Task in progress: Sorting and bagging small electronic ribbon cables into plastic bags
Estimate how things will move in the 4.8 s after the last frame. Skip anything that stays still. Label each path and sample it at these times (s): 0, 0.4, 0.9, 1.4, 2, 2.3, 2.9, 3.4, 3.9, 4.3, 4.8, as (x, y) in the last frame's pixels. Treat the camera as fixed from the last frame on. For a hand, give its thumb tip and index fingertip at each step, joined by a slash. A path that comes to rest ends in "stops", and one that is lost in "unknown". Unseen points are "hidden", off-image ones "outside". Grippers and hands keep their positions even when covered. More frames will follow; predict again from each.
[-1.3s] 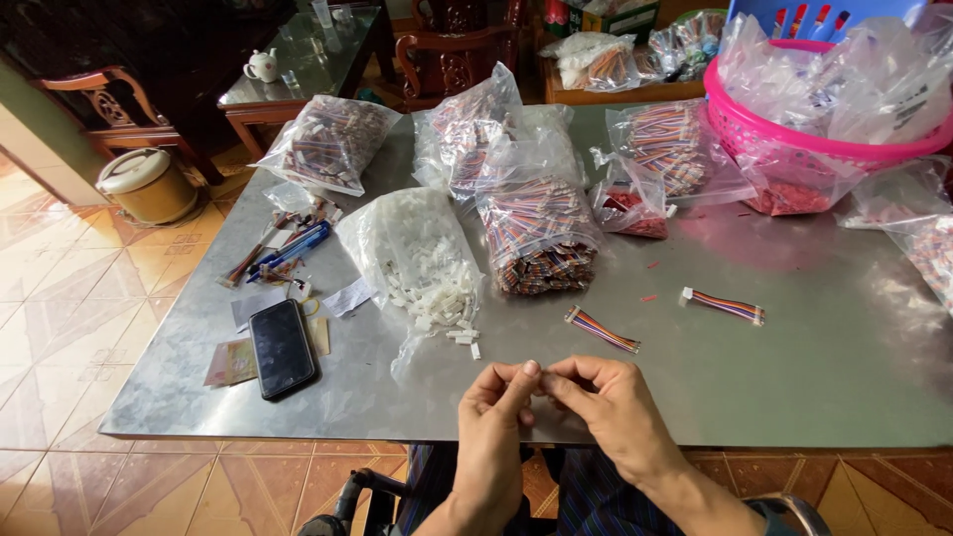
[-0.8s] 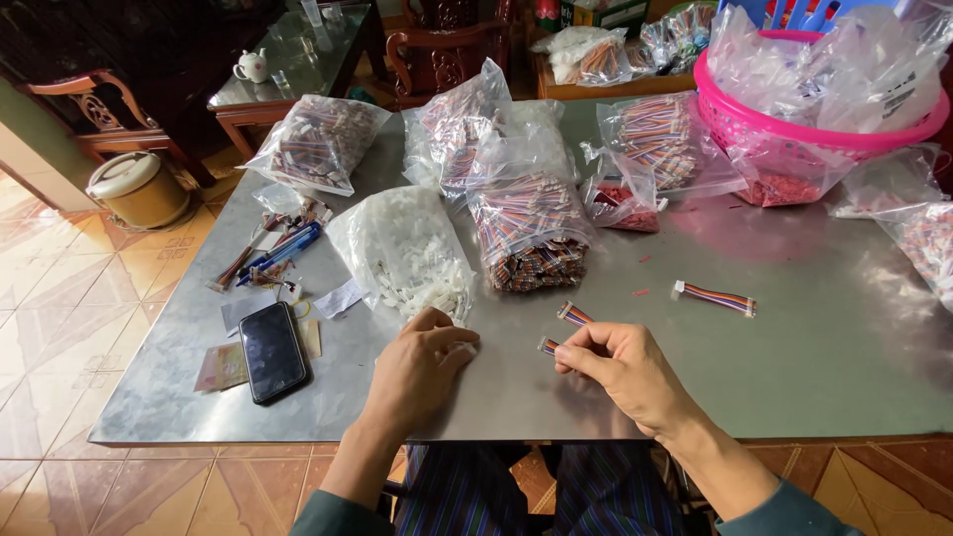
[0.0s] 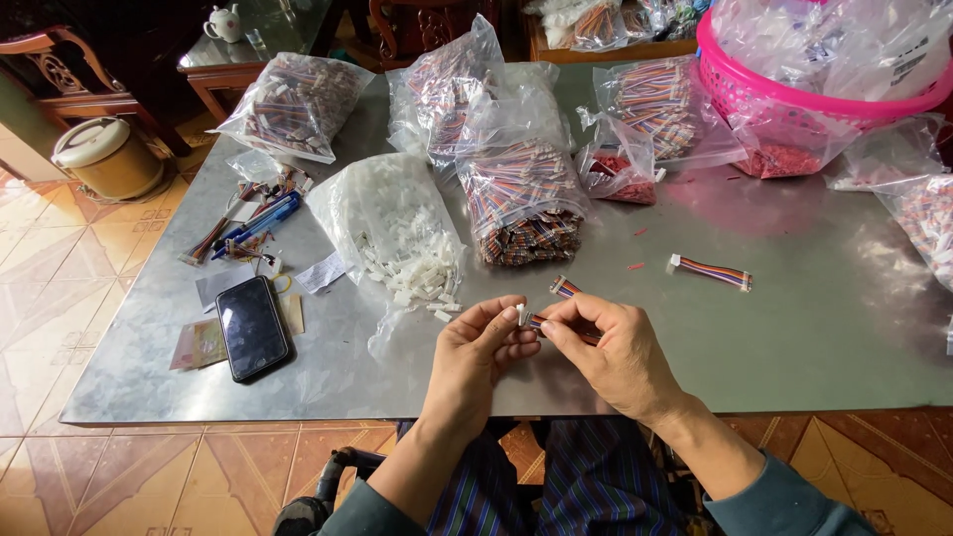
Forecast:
multicolored ribbon cable: (563, 331) (565, 330) (567, 330) (573, 335) (567, 338) (569, 339) (566, 338) (561, 335) (559, 337) (555, 337) (718, 270)
small white plastic connector: (521, 314) (525, 317) (528, 320) (536, 327) (534, 332) (532, 332) (532, 332) (530, 326) hidden hidden hidden
left hand: (514, 310)/(524, 302) (517, 311)/(526, 302) (520, 316)/(529, 307) (529, 324)/(539, 315) (527, 333)/(537, 321) (525, 334)/(535, 320) (528, 333)/(536, 321) (521, 319)/(528, 342) (523, 323)/(528, 344) (521, 319)/(526, 342) (530, 333)/(538, 330)
right hand: (547, 326)/(546, 331) (547, 326)/(548, 332) (551, 326)/(550, 338) (554, 329)/(561, 352) (552, 333)/(561, 349) (549, 340)/(561, 354) (544, 340)/(545, 356) (533, 336)/(538, 348) (534, 331)/(537, 350) (529, 336)/(534, 357) (604, 307)/(617, 294)

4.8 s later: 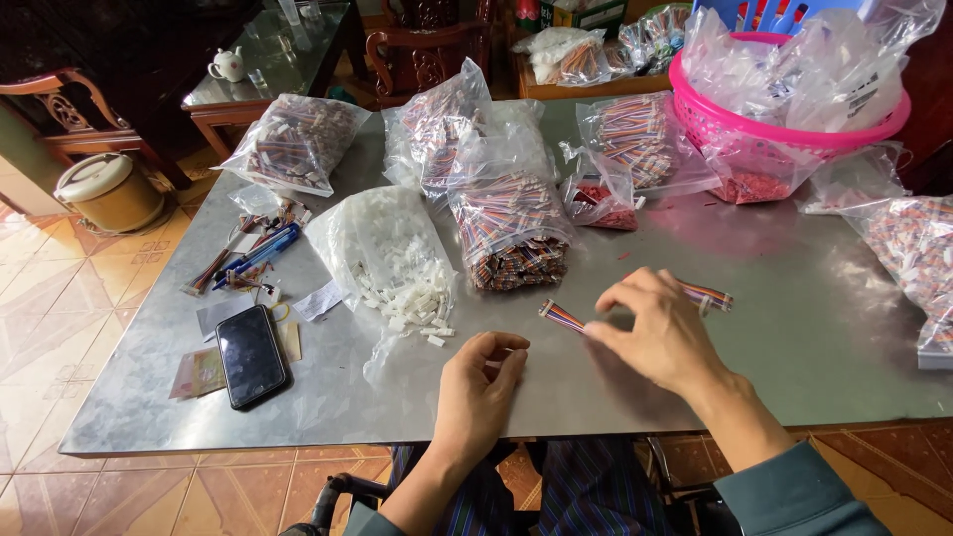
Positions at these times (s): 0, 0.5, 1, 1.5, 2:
multicolored ribbon cable: (572, 320) (545, 347) (532, 348) (536, 363) (543, 395)
left hand: (519, 355)/(528, 353) (525, 376)/(529, 369) (533, 388)/(536, 391) (542, 396)/(542, 403) (531, 371)/(524, 360)
right hand: (591, 329)/(603, 317) (567, 322)/(565, 312) (519, 372)/(520, 378) (522, 368)/(521, 378) (518, 374)/(529, 390)

